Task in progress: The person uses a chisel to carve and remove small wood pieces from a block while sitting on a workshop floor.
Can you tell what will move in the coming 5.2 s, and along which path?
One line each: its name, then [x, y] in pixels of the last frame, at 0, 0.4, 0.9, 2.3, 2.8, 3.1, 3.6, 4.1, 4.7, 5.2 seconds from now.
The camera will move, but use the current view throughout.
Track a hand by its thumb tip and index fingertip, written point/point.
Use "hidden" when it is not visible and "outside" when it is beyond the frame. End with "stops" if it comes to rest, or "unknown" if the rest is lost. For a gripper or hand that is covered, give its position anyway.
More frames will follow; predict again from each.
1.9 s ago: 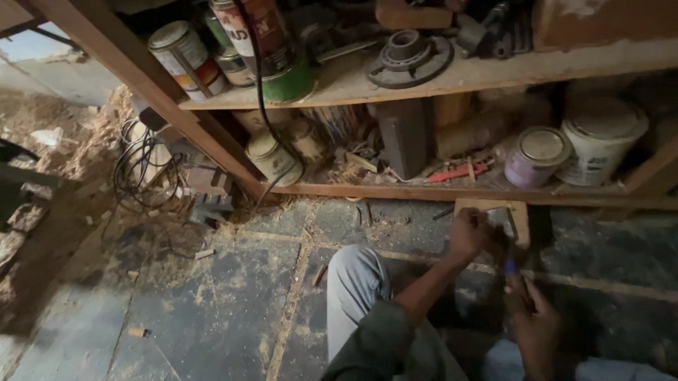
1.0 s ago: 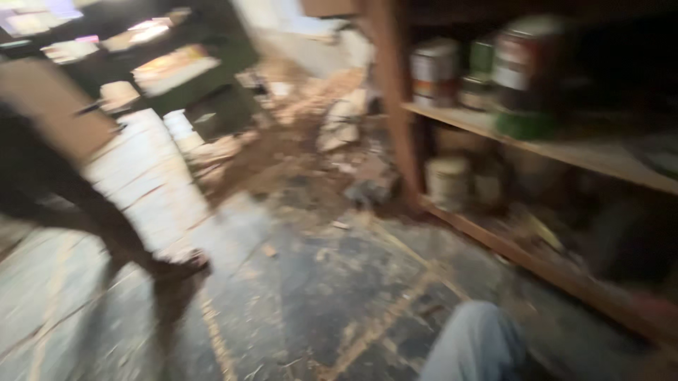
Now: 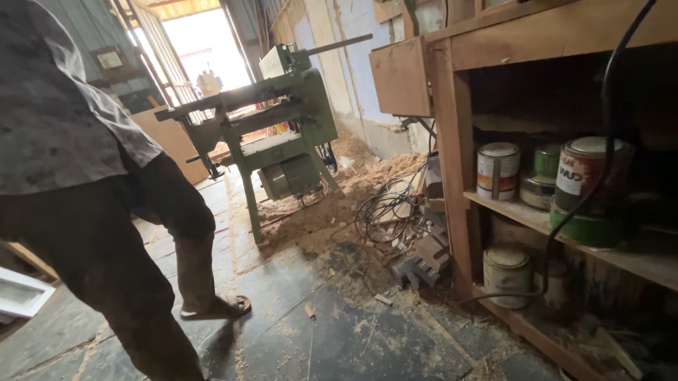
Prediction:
left hand: [120, 162]/[120, 162] outside outside outside outside outside outside outside outside outside
right hand: [538, 354]/[538, 347] outside outside outside outside outside outside outside outside outside

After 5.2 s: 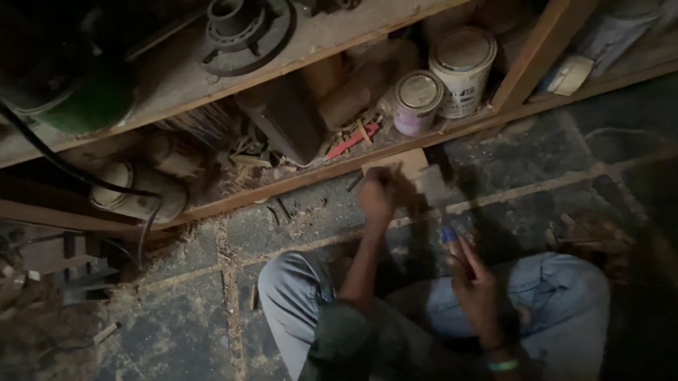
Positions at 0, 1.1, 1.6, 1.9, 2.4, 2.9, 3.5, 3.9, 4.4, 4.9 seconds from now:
chisel with blue collar and wooden handle: [448, 233] [448, 221] [449, 224] [439, 231] [420, 238] [423, 239] [422, 227] [416, 216] [422, 245] [420, 243]
left hand: [388, 177]/[384, 171] [398, 184]/[399, 183] [388, 157]/[383, 165] [392, 181]/[377, 171] [387, 167]/[386, 172] [399, 190]/[369, 181] [398, 174]/[369, 162] [381, 172]/[366, 180] [390, 200]/[370, 188] [391, 196]/[363, 187]
right hand: [453, 261]/[461, 237] [450, 248]/[460, 229] [450, 248]/[459, 229] [447, 257]/[450, 236] [424, 263]/[430, 242] [424, 261]/[431, 241] [424, 242]/[429, 225] [417, 228]/[421, 208] [427, 268]/[433, 248] [423, 265]/[432, 244]

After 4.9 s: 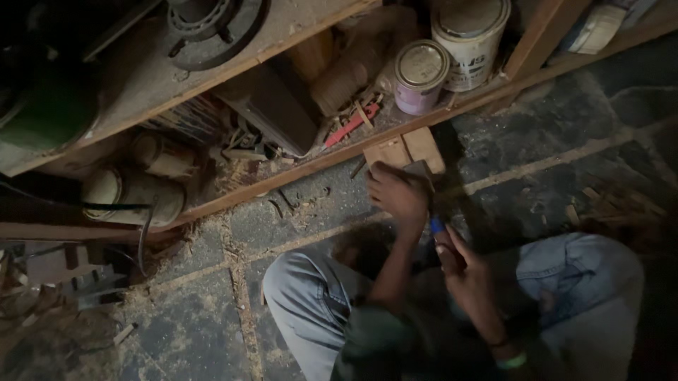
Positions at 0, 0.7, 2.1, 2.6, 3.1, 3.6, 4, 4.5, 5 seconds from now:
chisel with blue collar and wooden handle: [435, 225] [427, 201] [435, 222] [461, 240] [475, 229] [439, 197] [405, 235] [432, 214] [432, 216]
thin carved wooden peg: [406, 149] hidden hidden hidden [394, 143] [433, 267] [438, 315] [471, 320] [478, 312]
left hand: [402, 174]/[371, 167] [377, 178]/[373, 182] [388, 176]/[376, 174] [407, 165]/[388, 148] [419, 173]/[423, 157] [427, 274]/[438, 250] [442, 319]/[447, 298] [463, 315]/[460, 289] [466, 301]/[467, 286]
right hand: [440, 249]/[449, 226] [430, 225]/[435, 205] [436, 240]/[444, 217] [468, 264]/[473, 242] [480, 254]/[486, 232] [438, 219]/[448, 194] [428, 262]/[411, 225] [442, 237]/[442, 213] [438, 237]/[441, 212]

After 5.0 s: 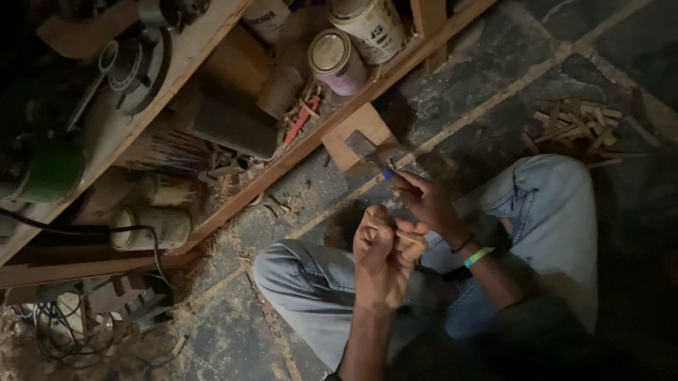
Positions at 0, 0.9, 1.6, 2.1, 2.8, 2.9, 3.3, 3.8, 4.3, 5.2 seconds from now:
chisel with blue collar and wooden handle: [388, 175] [400, 167] [402, 161] [401, 162] [392, 182] [390, 183] [376, 185] [372, 166] [374, 173] [408, 176]
thin carved wooden peg: [400, 233] [345, 157] hidden hidden [354, 120] [355, 122] [359, 131] [349, 121] [352, 122] [360, 126]
left hand: [385, 225]/[390, 214] [333, 150]/[352, 147] [341, 144]/[342, 131] [348, 141]/[349, 148] [357, 124]/[345, 135] [360, 127]/[349, 138] [364, 145]/[332, 153] [351, 127]/[327, 138] [349, 136]/[325, 142] [364, 133]/[360, 142]
right hand: [397, 191]/[397, 170] [407, 185]/[410, 167] [409, 179]/[412, 161] [410, 180]/[414, 162] [402, 203]/[403, 179] [398, 204]/[400, 181] [381, 204]/[387, 181] [381, 188]/[383, 165] [378, 189]/[381, 165] [413, 195]/[419, 173]

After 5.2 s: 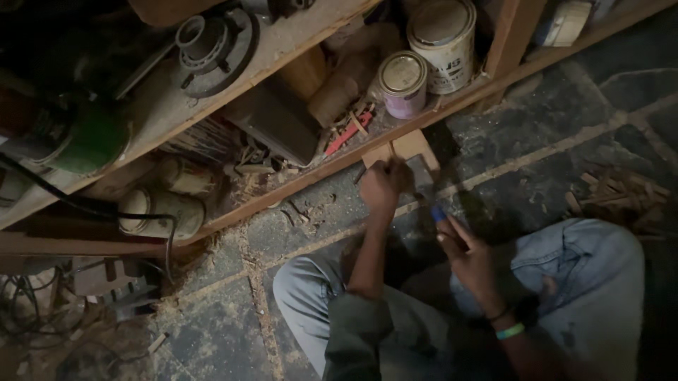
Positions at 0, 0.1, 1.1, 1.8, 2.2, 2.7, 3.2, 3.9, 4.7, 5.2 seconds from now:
chisel with blue collar and wooden handle: [438, 214] [436, 214] [423, 219] [398, 208] [439, 212] [424, 217] [420, 202] [428, 209] [438, 222] [435, 232]
thin carved wooden peg: [393, 152] [391, 153] [383, 153] hidden hidden [405, 167] [469, 224] outside hidden hidden
left hand: [397, 160]/[389, 168] [396, 161]/[388, 170] [383, 158]/[373, 160] [374, 162]/[348, 166] [386, 162]/[366, 156] [398, 167]/[398, 164] [464, 235]/[469, 227] outside [437, 262]/[440, 256] [255, 309]/[257, 293]
right hand: [441, 236]/[449, 213] [438, 237]/[445, 215] [430, 241]/[434, 220] [400, 214]/[404, 194] [443, 236]/[449, 214] [430, 239]/[436, 217] [426, 235]/[428, 223] [432, 231]/[436, 204] [436, 249]/[446, 219] [439, 255]/[441, 230]

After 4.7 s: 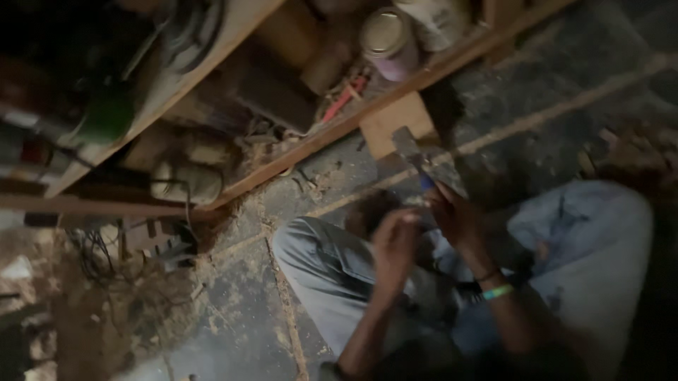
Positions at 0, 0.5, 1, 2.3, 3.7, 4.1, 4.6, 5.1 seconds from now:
chisel with blue collar and wooden handle: [426, 183] [422, 193] [417, 194] [426, 193] [406, 201] [420, 196] [414, 202] [417, 202]
short brown wood strip: hidden hidden [287, 274] [287, 274] hidden [259, 268] [277, 296] [309, 280]
thin dark wood stick: [360, 144] [360, 144] [360, 144] [345, 179] hidden [298, 311] hidden hidden
left hand: [412, 217]/[419, 212] [255, 268]/[258, 255] [327, 212]/[318, 190] [363, 178]/[354, 182] [299, 266]/[296, 266] [267, 269]/[269, 263] [287, 297]/[290, 293] [314, 287]/[324, 276]
right hand: [423, 209]/[435, 179] [425, 214]/[429, 190] [423, 214]/[425, 192] [431, 214]/[434, 192] [407, 214]/[413, 212] [421, 215]/[426, 195] [418, 223]/[419, 200] [427, 223]/[427, 198]

